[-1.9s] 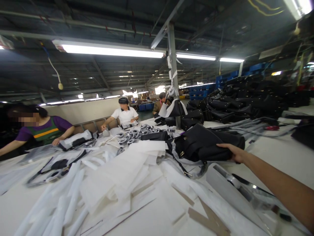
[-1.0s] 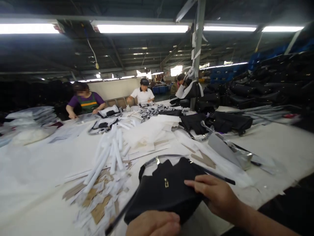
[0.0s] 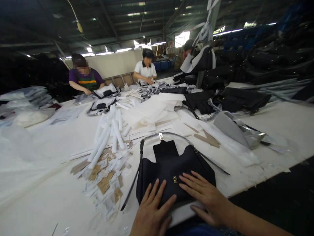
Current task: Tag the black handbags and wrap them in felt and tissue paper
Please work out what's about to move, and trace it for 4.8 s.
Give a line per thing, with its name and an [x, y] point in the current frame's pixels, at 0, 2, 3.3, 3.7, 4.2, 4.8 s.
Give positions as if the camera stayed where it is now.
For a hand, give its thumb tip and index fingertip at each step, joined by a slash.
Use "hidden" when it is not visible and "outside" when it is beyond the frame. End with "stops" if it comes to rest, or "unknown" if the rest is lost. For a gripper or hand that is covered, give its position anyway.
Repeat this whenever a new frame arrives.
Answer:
translucent tissue paper sheet: hidden [182, 125] [170, 176] [170, 175] [171, 173] [172, 172]
left hand: [169, 209]/[176, 193] [172, 198]/[178, 186] [185, 214]/[188, 204] [173, 189]/[171, 169] stops
right hand: [193, 200]/[179, 184] [172, 138]/[171, 140] [179, 199]/[165, 185] [180, 176]/[172, 171] [182, 179]/[175, 176] [184, 179]/[173, 173]

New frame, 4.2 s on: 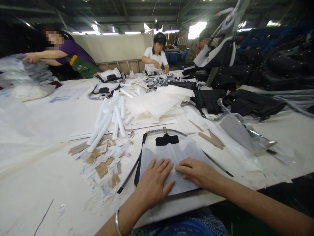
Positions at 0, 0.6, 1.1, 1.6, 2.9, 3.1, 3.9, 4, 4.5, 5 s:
black handbag: [173, 168] [173, 168] [173, 168] [173, 168] [170, 158] [170, 163] [173, 169] stops
translucent tissue paper sheet: [173, 168] [173, 166] [173, 165] [170, 148] [168, 142] [168, 148] [172, 158] [172, 161] [176, 168] [174, 171]
left hand: [175, 182]/[174, 164] [175, 184]/[175, 165] [172, 186]/[174, 164] [161, 164]/[162, 157] [164, 147]/[161, 149] [162, 149]/[162, 149] [175, 180]/[172, 155] [175, 181]/[174, 157] [178, 184]/[174, 161] [177, 184]/[174, 163]
right hand: [183, 176]/[176, 171] [186, 175]/[175, 168] [185, 178]/[174, 164] [186, 163]/[179, 154] [183, 147]/[178, 146] [181, 150]/[173, 146] [182, 168]/[174, 151] [182, 168]/[174, 152] [163, 132]/[161, 131] [177, 167]/[172, 166]

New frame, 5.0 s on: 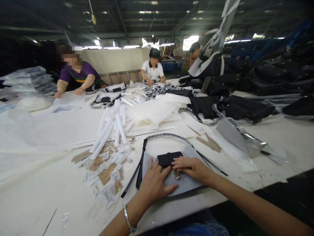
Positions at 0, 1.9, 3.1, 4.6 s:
flat white felt pad: [185, 128] [189, 127] [173, 174] [179, 173]
left hand: [177, 187]/[174, 166] [177, 195]/[180, 183] [170, 196]/[180, 184] [179, 184]/[180, 175]
right hand: [177, 170]/[172, 169] [187, 126]/[189, 125] [187, 181]/[172, 172] [132, 128]/[131, 124]

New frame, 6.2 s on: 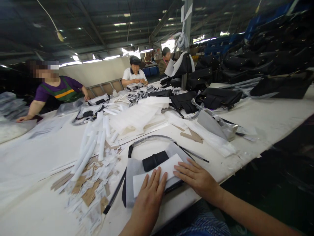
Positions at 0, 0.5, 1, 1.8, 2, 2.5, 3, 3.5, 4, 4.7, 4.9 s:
black handbag: [158, 172] [158, 172] [157, 173] [152, 165] [152, 165] [145, 164] [151, 165] [161, 168] stops
translucent tissue paper sheet: [137, 168] [137, 168] [137, 168] [133, 162] [133, 161] [127, 163] [131, 163] [139, 165] stops
flat white felt pad: [158, 174] [160, 174] [155, 176] [145, 171] [145, 170] [135, 170] [143, 168] [160, 171] stops
long white felt strip: hidden hidden [197, 171] [178, 167] [179, 166] [167, 157] [177, 164] [185, 167] [192, 169] stops
thin translucent wrapping strip: hidden hidden hidden [227, 142] [227, 141] [188, 189] [176, 169] [167, 155] [161, 145] stops
left hand: [154, 190]/[166, 174] [173, 184]/[175, 169] [165, 185]/[173, 170] [151, 178]/[159, 164] [150, 177]/[158, 164] [146, 174]/[148, 156] [149, 177]/[158, 161] [174, 176]/[176, 164] stops
right hand: [187, 177]/[174, 173] [202, 176]/[195, 168] [189, 174]/[185, 168] [215, 138]/[213, 140] [214, 137]/[214, 140] [185, 174]/[184, 171] unknown

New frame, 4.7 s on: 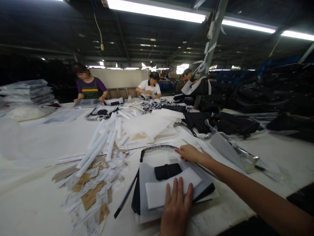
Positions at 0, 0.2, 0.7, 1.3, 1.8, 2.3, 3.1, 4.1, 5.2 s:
translucent tissue paper sheet: [149, 176] [149, 176] [149, 176] [149, 176] [149, 176] [149, 176] [149, 176] [151, 171] [153, 170]
thin translucent wrapping strip: [174, 158] [173, 157] [168, 173] [167, 177] [174, 164] [173, 149] [179, 159] [189, 171] [189, 177]
left hand: [189, 197]/[192, 183] [189, 197]/[192, 184] [187, 197]/[192, 184] [187, 195]/[190, 183] [189, 196]/[191, 183] [187, 194]/[191, 183] [188, 195]/[191, 183] [187, 196]/[193, 183] [191, 201]/[196, 191]
right hand: [173, 149]/[178, 155] [169, 151]/[172, 150] [184, 159]/[173, 155] [164, 183]/[167, 176] [169, 155]/[170, 155] [168, 145]/[170, 145] [182, 159]/[180, 160] [200, 186]/[194, 185] [184, 172]/[185, 172]

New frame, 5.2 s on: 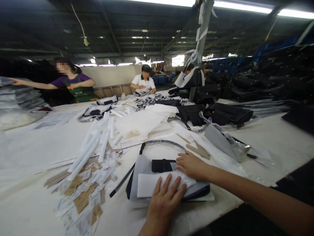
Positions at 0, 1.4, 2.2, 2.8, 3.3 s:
thin translucent wrapping strip: [181, 172] [185, 178] [200, 229] [179, 170] [180, 168]
left hand: [181, 196]/[186, 186] [181, 199]/[187, 186] [174, 192]/[182, 183] [179, 195]/[184, 183] [179, 195]/[184, 185]
right hand: [175, 167]/[177, 166] outside outside [177, 176]/[173, 163] [177, 167]/[177, 166]

